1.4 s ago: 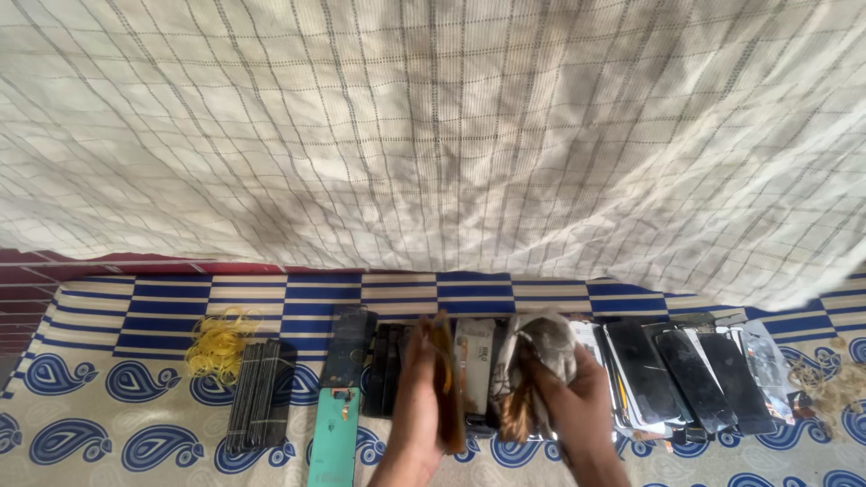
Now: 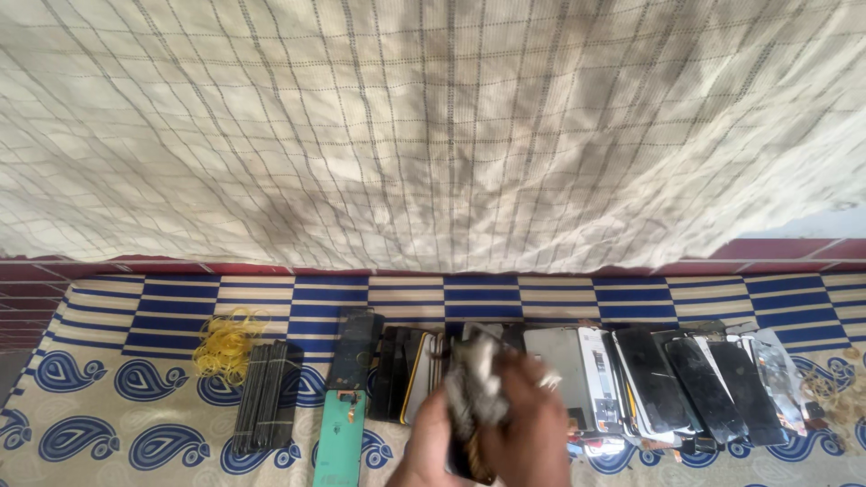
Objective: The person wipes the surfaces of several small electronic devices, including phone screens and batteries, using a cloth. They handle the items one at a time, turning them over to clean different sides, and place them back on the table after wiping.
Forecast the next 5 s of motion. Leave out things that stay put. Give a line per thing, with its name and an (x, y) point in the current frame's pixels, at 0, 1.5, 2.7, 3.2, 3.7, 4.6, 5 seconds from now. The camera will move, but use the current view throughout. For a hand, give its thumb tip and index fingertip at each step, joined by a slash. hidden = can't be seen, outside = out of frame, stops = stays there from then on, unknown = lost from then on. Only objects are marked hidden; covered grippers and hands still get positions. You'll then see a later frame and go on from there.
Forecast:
stained white cloth: (478, 386) (502, 440) (530, 385) (527, 385) (430, 410) (383, 412) (509, 373)
yellow-backed phone screen: (467, 422) (448, 430) (432, 392) (347, 441) (351, 424) (332, 440) (332, 440)
left hand: (457, 365)/(506, 364) (432, 339)/(423, 342) (433, 404)/(431, 372) (336, 448)/(322, 394) (346, 444)/(322, 400) (368, 398)/(367, 384) (451, 376)/(452, 371)
right hand: (496, 409)/(492, 364) (512, 449)/(492, 425) (522, 379)/(519, 360) (522, 381)/(520, 366) (436, 404)/(435, 385) (379, 415)/(388, 388) (501, 364)/(509, 351)

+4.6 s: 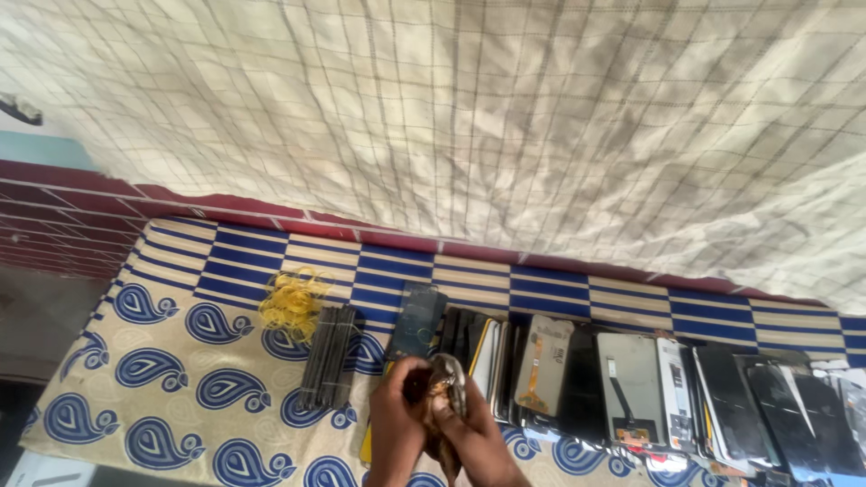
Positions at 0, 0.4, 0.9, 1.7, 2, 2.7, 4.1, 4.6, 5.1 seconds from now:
stained white cloth: (444, 399) (585, 384) (653, 407) (555, 413) (604, 355) (597, 377) (539, 338) (441, 336) (471, 322)
grey-backed phone screen with dark end: hidden hidden hidden (563, 368) (568, 404) (563, 383) (508, 321) (416, 340) (445, 335)
left hand: (435, 385)/(434, 370) (522, 376)/(521, 370) (577, 407)/(563, 394) (513, 351)/(569, 371) (542, 379)/(580, 383) (537, 360)/(570, 340) (498, 318)/(511, 284) (408, 341)/(420, 312) (440, 329)/(437, 297)
right hand: (442, 403)/(448, 375) (579, 374)/(586, 361) (653, 399)/(657, 388) (557, 430)/(560, 397) (602, 377)/(608, 350) (591, 398)/(603, 366) (533, 362)/(539, 330) (438, 358)/(443, 336) (469, 341)/(475, 327)

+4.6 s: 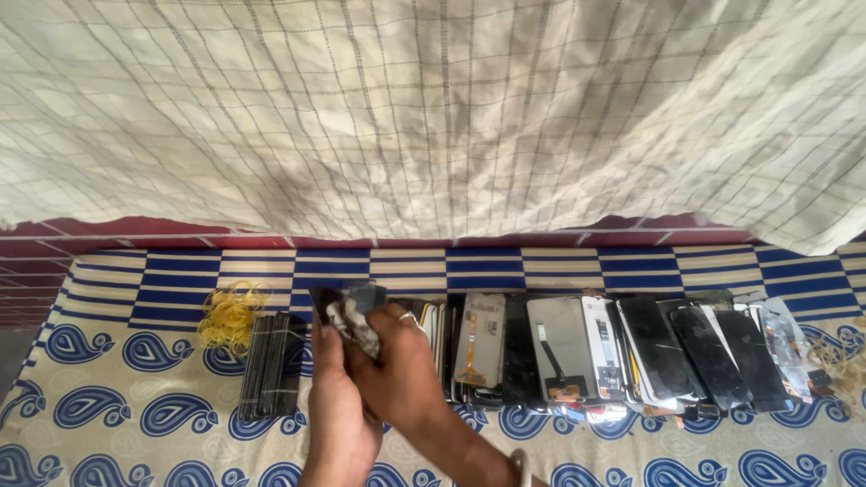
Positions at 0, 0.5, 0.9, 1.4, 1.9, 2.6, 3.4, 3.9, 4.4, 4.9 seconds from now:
stained white cloth: (353, 322) (383, 305) (408, 290) (431, 292) (423, 304) (449, 293) (449, 325) (447, 325) (445, 328) (438, 332)
grey-backed phone screen with dark end: (336, 331) (361, 321) (389, 318) (414, 314) (410, 310) (432, 328) (428, 348) (426, 353) stops
left hand: (323, 333)/(340, 304) (351, 316)/(353, 287) (372, 307)/(380, 276) (395, 304)/(403, 272) (397, 302)/(408, 274) (415, 317)/(422, 282) (417, 331)/(425, 295) (418, 337)/(428, 300) (419, 336)/(424, 297) (412, 337)/(423, 301)
right hand: (353, 343)/(357, 322) (383, 322)/(388, 308) (403, 304)/(408, 282) (428, 310)/(430, 299) (424, 320)/(428, 299) (449, 313)/(444, 300) (441, 340)/(446, 322) (441, 345)/(447, 323) (439, 345)/(445, 326) (437, 352)/(440, 325)

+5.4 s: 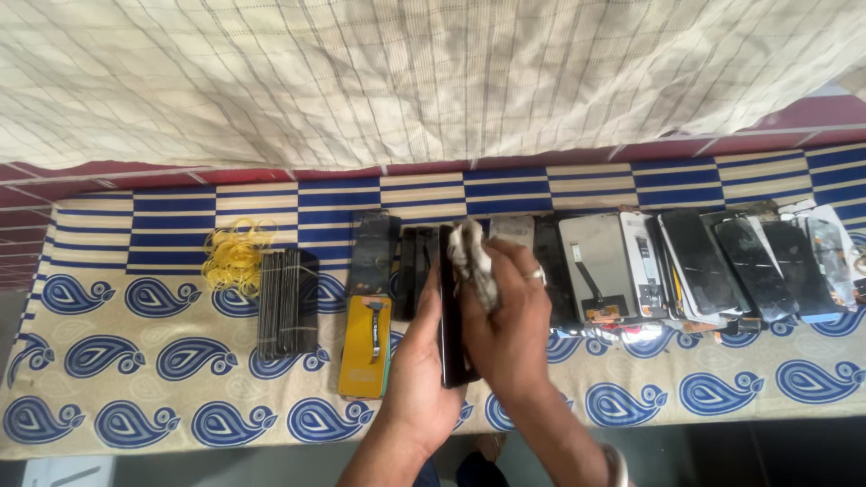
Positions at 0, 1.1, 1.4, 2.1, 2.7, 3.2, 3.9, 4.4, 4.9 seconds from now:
stained white cloth: (472, 261) (465, 262) (509, 286) (518, 285) (587, 285) (584, 291) (543, 290) (464, 326) (506, 288)
grey-backed phone screen with dark end: (453, 311) (465, 341) (399, 316) (368, 336) (368, 352) stops
grey-backed phone screen with printed label: (513, 235) (513, 235) (513, 235) (513, 235) (513, 235) (520, 256) (535, 286) (531, 282) (504, 328)
left hand: (423, 295)/(448, 262) (435, 306)/(471, 292) (423, 336)/(391, 276) (393, 347)/(335, 297) (501, 285)/(490, 261) (483, 274)/(480, 266) (484, 276)/(518, 300) (458, 285)/(515, 291) (461, 285)/(511, 295)
right hand: (471, 288)/(473, 255) (470, 284)/(472, 259) (507, 286)/(503, 277) (513, 289)/(510, 280) (578, 289)/(579, 282) (578, 296)/(575, 288) (534, 302)/(528, 283) (472, 349)/(468, 307) (507, 314)/(513, 275)

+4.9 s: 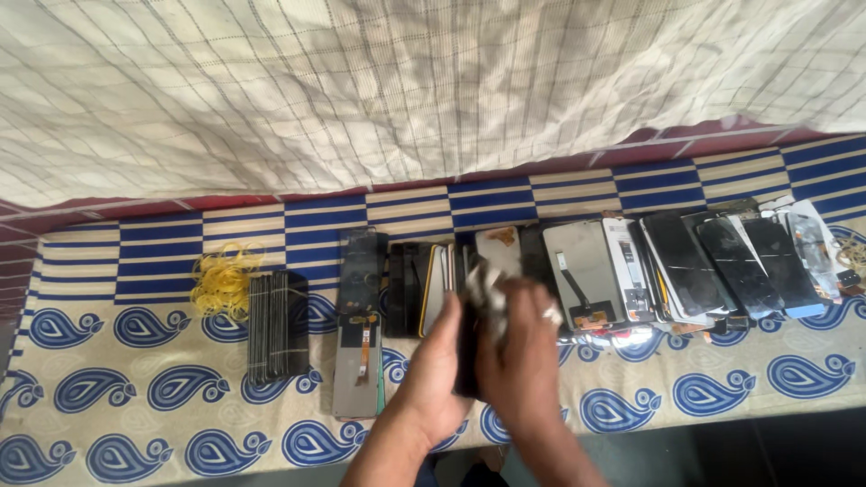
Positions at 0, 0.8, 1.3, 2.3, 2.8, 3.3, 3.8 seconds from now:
stained white cloth: (489, 296) (440, 332) (441, 334) (442, 338) (542, 277) (530, 282) (532, 282)
grey-backed phone screen with printed label: (470, 338) (470, 298) (458, 293) (462, 298) (411, 333) (348, 346) (352, 344)
left hand: (444, 295)/(495, 302) (402, 291)/(489, 290) (401, 281)/(486, 286) (408, 297)/(497, 299) (437, 321)/(424, 289) (382, 353)/(328, 325) (382, 362)/(325, 314)
right hand: (491, 322)/(494, 283) (456, 359)/(450, 307) (462, 369)/(453, 315) (462, 362)/(456, 314) (534, 287)/(537, 290) (524, 293)/(519, 292) (525, 292)/(522, 296)

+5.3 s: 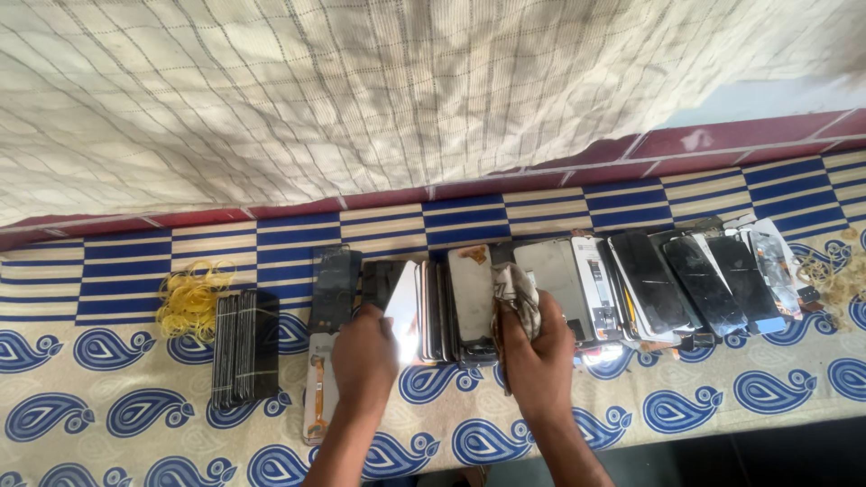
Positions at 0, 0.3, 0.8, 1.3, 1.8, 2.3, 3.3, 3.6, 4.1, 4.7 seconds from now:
stained white cloth: (517, 303) (510, 303) (493, 309) (459, 328) (459, 278) (446, 298) (469, 320) (456, 292) (449, 306) (460, 318)
silver-backed phone screen with orange cable: (401, 311) (371, 304) (399, 312) (404, 328) (436, 349) (439, 358) (429, 347) (444, 363) (429, 364) (440, 360)
left hand: (385, 318)/(381, 322) (354, 315)/(354, 302) (399, 336)/(390, 290) (398, 303)/(438, 310) (420, 314)/(465, 311) (416, 317)/(465, 316) (439, 315)/(443, 295) (418, 313)/(475, 310) (397, 303)/(458, 289) (409, 311)/(460, 296)
right hand: (509, 311)/(504, 312) (503, 312)/(498, 303) (486, 319)/(483, 306) (458, 345)/(452, 323) (468, 310)/(471, 270) (455, 320)/(458, 286) (473, 335)/(467, 304) (455, 317)/(453, 280) (458, 342)/(452, 298) (465, 345)/(465, 309)

